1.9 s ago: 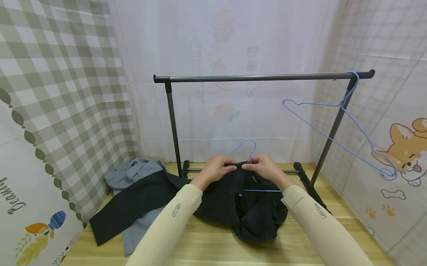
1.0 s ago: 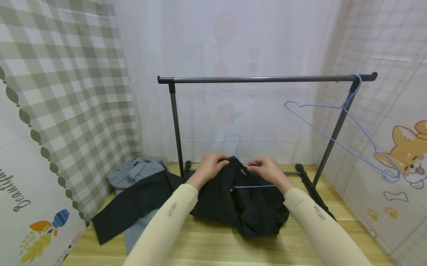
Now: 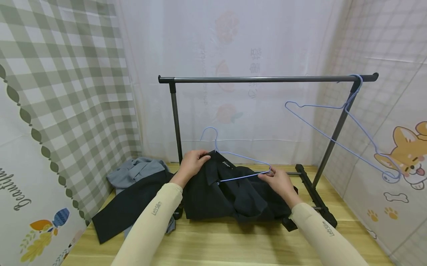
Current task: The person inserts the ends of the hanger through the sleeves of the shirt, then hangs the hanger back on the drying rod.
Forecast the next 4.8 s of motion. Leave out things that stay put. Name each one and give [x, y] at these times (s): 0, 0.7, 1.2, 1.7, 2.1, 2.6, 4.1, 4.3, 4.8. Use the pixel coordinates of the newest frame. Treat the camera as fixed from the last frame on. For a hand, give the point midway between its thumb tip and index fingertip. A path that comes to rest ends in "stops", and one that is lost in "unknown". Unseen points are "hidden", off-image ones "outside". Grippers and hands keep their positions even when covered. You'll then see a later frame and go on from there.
black button-up shirt: [223, 194] [224, 192] [225, 192] [224, 192] [227, 188] [227, 185] [217, 189] stops
blue wire hanger: [217, 157] [212, 152] [213, 151] [212, 148] [208, 148] [207, 151] [221, 153] [215, 152] [220, 152]
left hand: [214, 156] [209, 152] [210, 149] [209, 147] [206, 146] [204, 149] [217, 153] [212, 151] [217, 151]
right hand: [269, 173] [258, 187] [256, 181] [252, 188] [269, 169] [276, 157] [227, 183] [235, 185] [229, 179]

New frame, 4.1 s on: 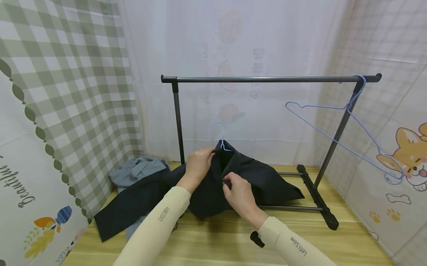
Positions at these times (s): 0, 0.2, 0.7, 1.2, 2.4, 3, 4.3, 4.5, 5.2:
black button-up shirt: [219, 188] [222, 188] [222, 188] [230, 188] [228, 187] [230, 187] [228, 189] [226, 182] [225, 175]
blue wire hanger: [223, 153] [217, 152] [221, 151] [214, 150] [220, 146] [233, 146] [221, 146] [212, 140] [197, 132]
left hand: [218, 152] [214, 151] [218, 151] [210, 147] [204, 151] [200, 155] [205, 150] [196, 145] [184, 140]
right hand: [229, 183] [236, 184] [230, 178] [258, 154] [268, 151] [266, 149] [263, 152] [272, 160] [332, 157]

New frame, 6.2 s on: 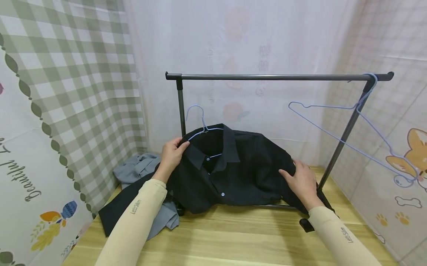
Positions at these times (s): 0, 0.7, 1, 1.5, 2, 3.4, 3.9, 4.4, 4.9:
black button-up shirt: [227, 177] [224, 187] [225, 189] [224, 192] [225, 195] [236, 178] [235, 175] [235, 174] [235, 171]
blue wire hanger: [206, 135] [218, 146] [217, 150] [220, 155] [223, 159] [258, 138] [266, 136] [270, 135] [276, 136]
left hand: [192, 143] [201, 150] [201, 153] [203, 158] [208, 160] [233, 183] [221, 180] [217, 184] [199, 163]
right hand: [292, 165] [262, 154] [262, 163] [259, 167] [264, 174] [296, 161] [302, 159] [306, 159] [309, 161]

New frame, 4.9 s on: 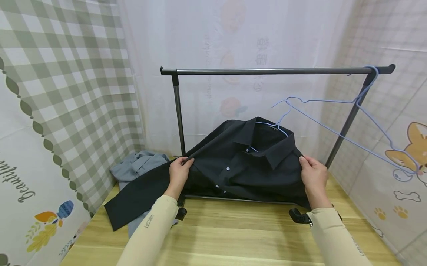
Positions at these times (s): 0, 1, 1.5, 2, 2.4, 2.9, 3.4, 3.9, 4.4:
black button-up shirt: [234, 168] [232, 170] [233, 171] [232, 170] [232, 173] [233, 174] [233, 174] [232, 172] [232, 178]
blue wire hanger: [274, 132] [269, 132] [271, 135] [270, 134] [271, 134] [271, 135] [271, 135] [271, 137] [273, 141]
left hand: [197, 161] [228, 184] [223, 181] [208, 166] [208, 173] [202, 171] [207, 172] [198, 161] [200, 171]
right hand: [308, 156] [303, 157] [303, 160] [301, 160] [302, 161] [302, 161] [302, 161] [301, 163] [301, 169]

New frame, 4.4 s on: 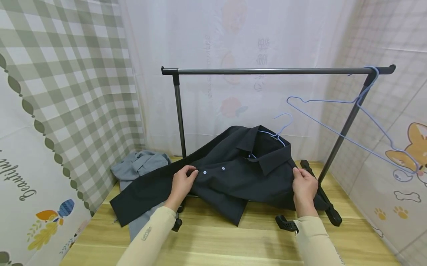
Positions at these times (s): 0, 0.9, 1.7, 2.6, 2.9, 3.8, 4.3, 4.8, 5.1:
left hand: [200, 170] [198, 177] [191, 170] [188, 192] [184, 180] [170, 170] [182, 190] [183, 213] [174, 207]

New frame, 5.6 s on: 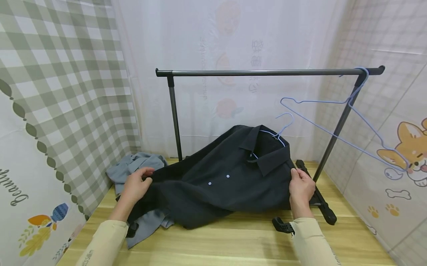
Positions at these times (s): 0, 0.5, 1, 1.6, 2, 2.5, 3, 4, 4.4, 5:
black button-up shirt: [223, 182] [223, 183] [222, 183] [222, 182] [223, 183] [224, 183] [222, 182] [223, 181] [223, 180] [224, 170]
blue wire hanger: [274, 140] [274, 140] [275, 140] [277, 139] [277, 139] [277, 140] [278, 140] [275, 134] [274, 132] [271, 129]
right hand: [300, 170] [300, 169] [300, 169] [302, 169] [302, 169] [303, 169] [303, 170] [301, 164] [302, 161] [296, 159]

